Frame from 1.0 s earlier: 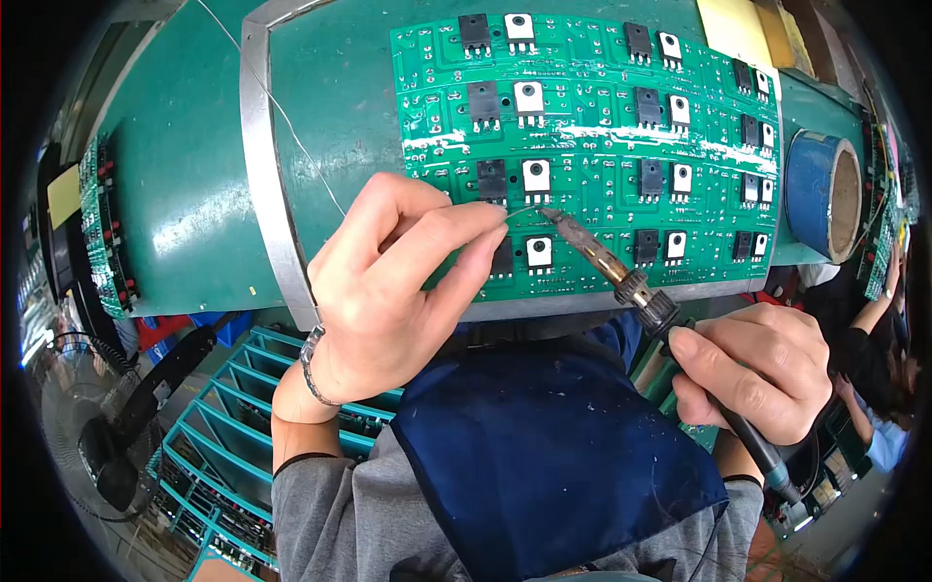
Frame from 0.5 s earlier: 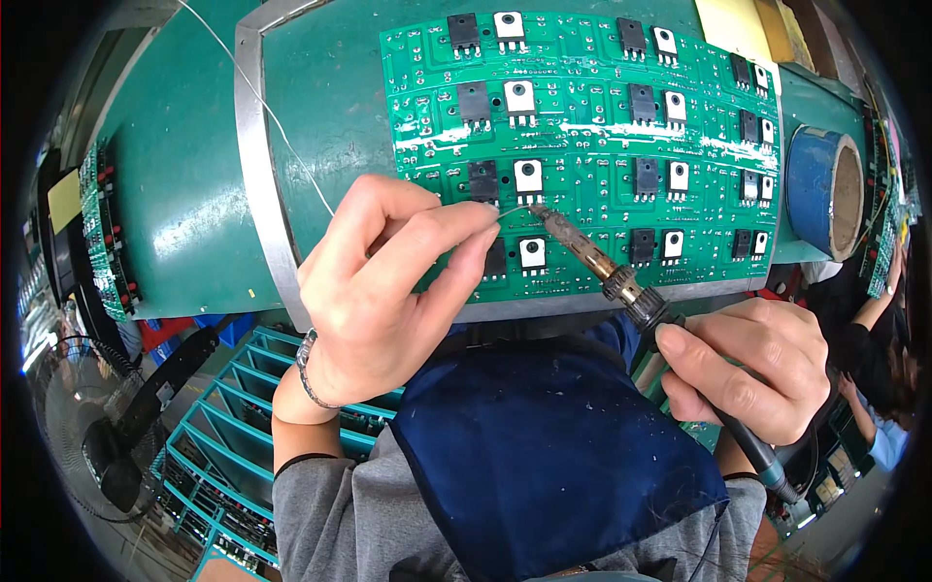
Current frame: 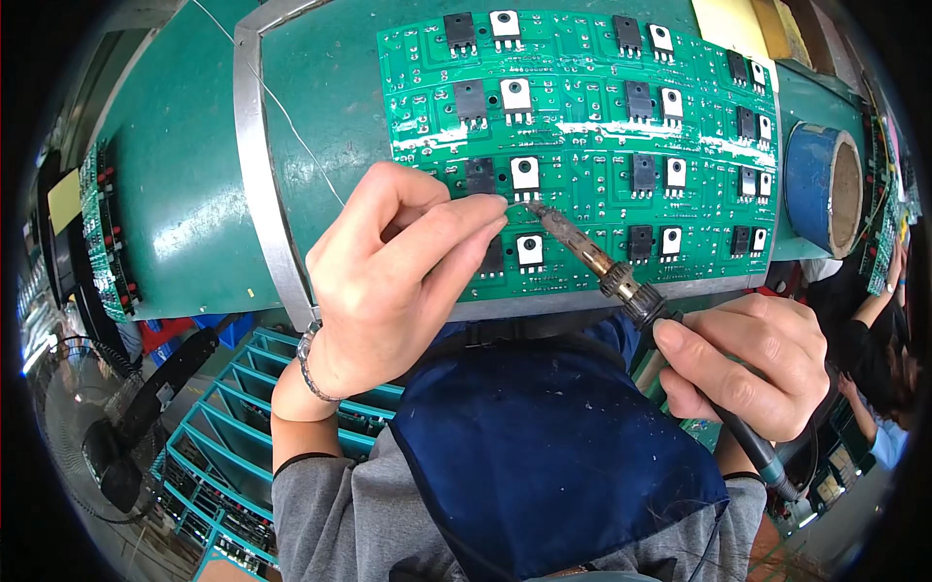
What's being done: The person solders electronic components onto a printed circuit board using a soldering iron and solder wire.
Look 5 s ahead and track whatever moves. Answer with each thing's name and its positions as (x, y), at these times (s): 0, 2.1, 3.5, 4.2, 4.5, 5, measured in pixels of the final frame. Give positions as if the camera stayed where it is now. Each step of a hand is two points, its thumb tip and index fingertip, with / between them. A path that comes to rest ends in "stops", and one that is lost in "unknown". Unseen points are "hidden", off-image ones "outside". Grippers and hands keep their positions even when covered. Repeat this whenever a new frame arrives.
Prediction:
soldering iron: (647, 306) (626, 389) (657, 388) (731, 359) (724, 355) (717, 350)
thin silver solder wire: (332, 189) (327, 263) (349, 254) (470, 234) (465, 231) (479, 232)
left hand: (473, 226)/(486, 201) (450, 297)/(453, 284) (462, 322)/(478, 302) (575, 294)/(593, 285) (569, 288)/(586, 279) (576, 278)/(596, 271)
right hand: (655, 362)/(663, 333) (626, 430)/(634, 416) (653, 437)/(667, 414) (727, 410)/(746, 375) (723, 404)/(736, 378) (719, 388)/(730, 374)

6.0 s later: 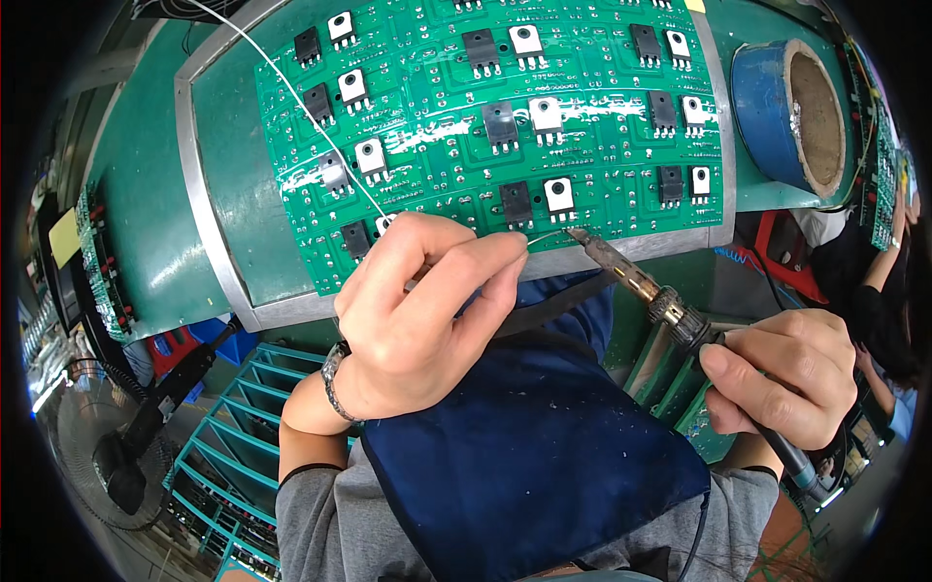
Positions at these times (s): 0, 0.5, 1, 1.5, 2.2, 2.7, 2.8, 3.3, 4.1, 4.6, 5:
soldering iron: (690, 329) (685, 316) (685, 313) (685, 319) (704, 274) (658, 241) (656, 243) (663, 256) (694, 241) (692, 241) (727, 226)
thin silver solder wire: (377, 207) (389, 209) (397, 172) (407, 161) (276, 153) (312, 156) (313, 158) (297, 122) (349, 138) (356, 136) (248, 60)
left hand: (493, 260)/(508, 239) (508, 255)/(524, 229) (504, 223)/(520, 208) (514, 218)/(529, 198) (435, 199)/(441, 170) (452, 188)/(460, 159) (455, 188)/(462, 160) (441, 189)/(445, 151) (491, 179)/(507, 150) (491, 184)/(508, 153) (397, 127)/(407, 98)
right hand: (692, 398)/(705, 357) (695, 382)/(703, 346) (697, 381)/(704, 345) (697, 378)/(703, 348) (712, 349)/(726, 298) (678, 316)/(682, 266) (677, 319)/(680, 269) (686, 326)/(690, 281) (706, 312)/(714, 261) (709, 306)/(717, 261) (736, 324)/(754, 256)

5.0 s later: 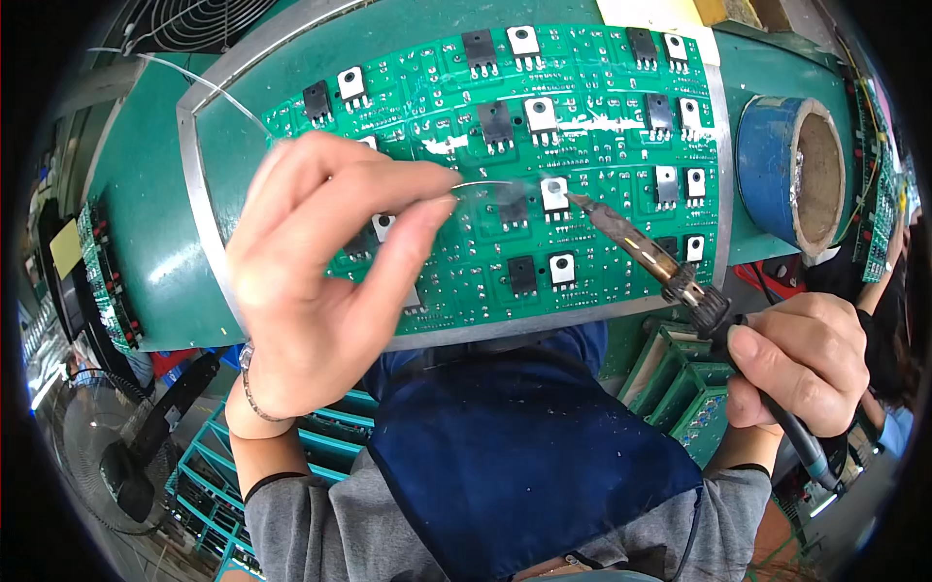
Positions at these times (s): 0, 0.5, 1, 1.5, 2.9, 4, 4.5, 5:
soldering iron: (709, 311) (654, 258) (644, 250) (675, 264) (710, 263) (643, 159) (687, 178) (691, 167)
thin silver solder wire: (262, 128) (272, 185) (283, 179) (261, 160) (244, 120) (260, 121) (256, 117) (286, 110)
left hand: (415, 204)/(426, 178) (438, 186)/(449, 155) (450, 189)/(458, 157) (439, 177)/(457, 139) (439, 138)/(464, 103) (447, 123)/(455, 90) (440, 105)/(461, 70) (470, 118)/(497, 81)
right hand: (706, 393)/(727, 345) (662, 359)/(682, 283) (654, 333)/(672, 276) (683, 351)/(700, 292) (719, 351)/(734, 291) (662, 251)/(674, 176) (702, 295)/(718, 200) (712, 273)/(722, 186)

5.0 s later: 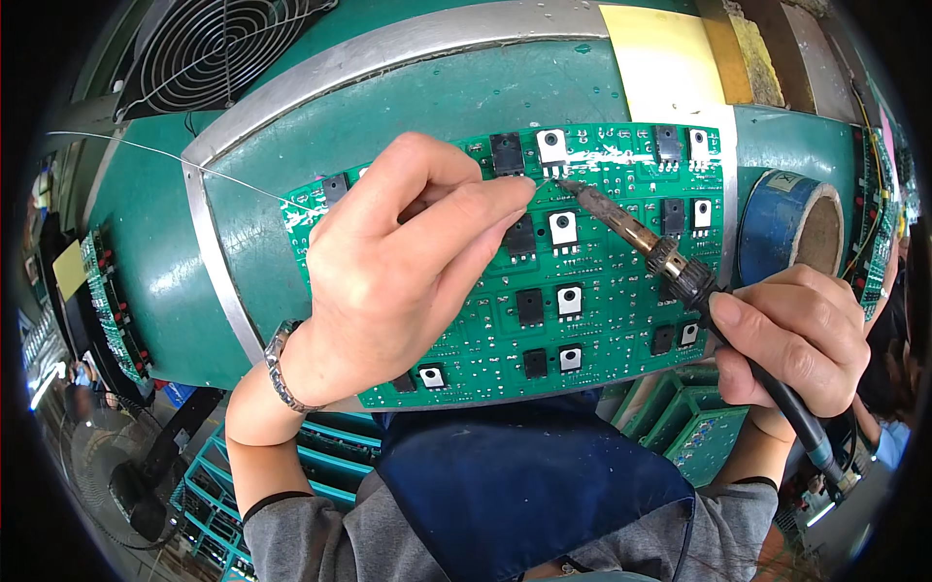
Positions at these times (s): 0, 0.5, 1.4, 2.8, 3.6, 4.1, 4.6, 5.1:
soldering iron: (695, 284) (691, 278) (761, 349) (687, 292) (699, 332) (682, 317) stops
thin silver solder wire: (303, 207) (308, 201) (237, 268) (212, 403) (251, 206) (283, 195) (289, 200) (313, 169)
green circuit board with black and white transistors: (505, 284) (505, 284) (505, 284) (414, 317) (422, 305) stops
left hand: (490, 215)/(519, 186) (489, 214)/(519, 186) (450, 293)/(477, 270) (272, 361)/(274, 355) (468, 226)/(495, 201) (479, 219)/(504, 194) (484, 213)/(509, 193) (500, 163)/(511, 139)
right hand: (698, 380)/(720, 306) (692, 376)/(715, 301) (756, 416)/(788, 361) (656, 339)/(685, 296) (699, 391)/(727, 357) (682, 374)/(699, 338) (671, 376)/(690, 340) (671, 372)/(690, 340)

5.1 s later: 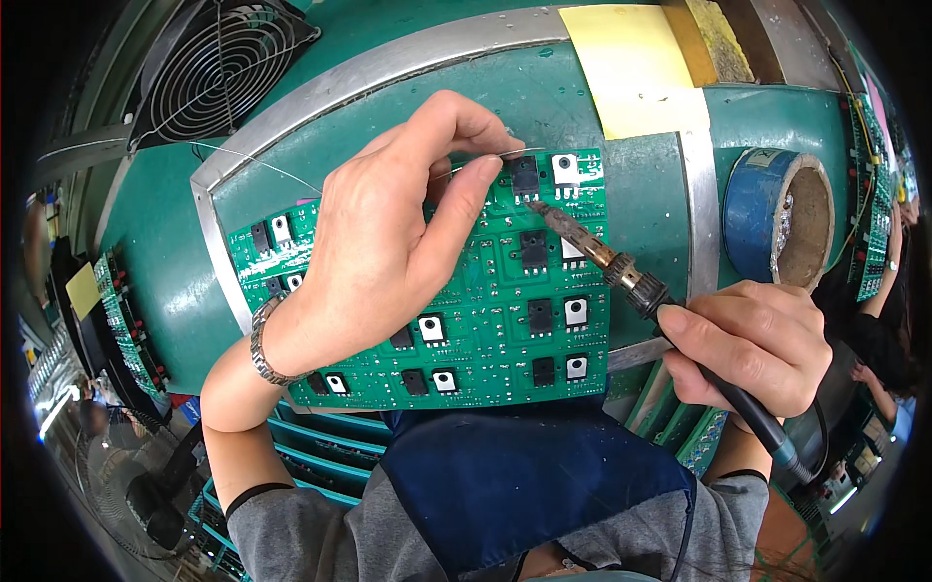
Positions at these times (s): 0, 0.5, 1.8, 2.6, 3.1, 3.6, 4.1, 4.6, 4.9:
soldering iron: (650, 295) (673, 314) (685, 290) (703, 343) (644, 366) (645, 366) (675, 377) (677, 362) (674, 359)
thin silver solder wire: (309, 186) (313, 185) (328, 200) (291, 213) (313, 268) (327, 262) (326, 274) (345, 263) (351, 260)
left hand: (473, 168)/(483, 145) (481, 165)/(490, 144) (513, 208)/(536, 185) (471, 246)/(496, 225) (464, 289)/(478, 274) (480, 289)/(498, 271) (484, 299)/(505, 283) (506, 286)/(529, 269) (509, 284)/(534, 267)
right hand: (652, 352)/(665, 318) (673, 376)/(688, 334) (692, 353)/(703, 307) (698, 406)/(716, 363) (651, 419)/(662, 391) (644, 411)/(655, 390) (672, 431)/(686, 402) (679, 413)/(692, 382) (680, 408)/(688, 380)

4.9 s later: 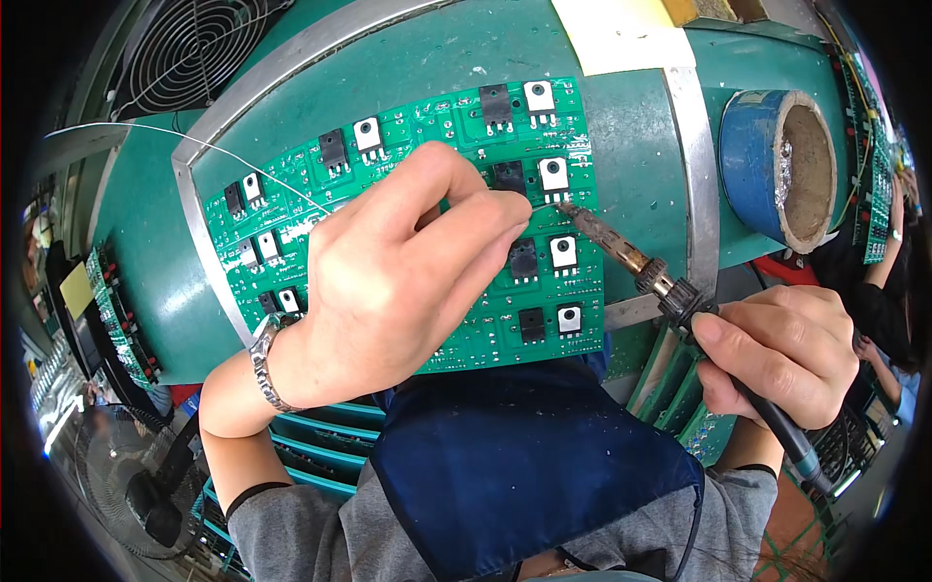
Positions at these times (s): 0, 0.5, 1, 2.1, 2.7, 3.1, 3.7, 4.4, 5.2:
soldering iron: (680, 303) (680, 300) (696, 359) (653, 389) (653, 387) (639, 375) (635, 373) (674, 384) (663, 365)
thin silver solder wire: (316, 205) (325, 199) (358, 350) (323, 297) (303, 295) (311, 311) (326, 305) (327, 299) (357, 297)
left hand: (488, 227)/(513, 203) (491, 224)/(520, 199) (505, 401)/(523, 391) (468, 297)/(501, 275) (461, 313)/(485, 290) (468, 299)/(479, 285) (477, 294)/(491, 282) (479, 300)/(497, 286) (509, 292)/(531, 277)
right hand: (690, 363)/(698, 325) (688, 364)/(698, 323) (688, 425)/(714, 386) (650, 439)/(665, 416) (652, 437)/(664, 413) (641, 425)/(651, 401) (636, 419)/(648, 403) (669, 436)/(686, 403) (667, 421)/(682, 389)

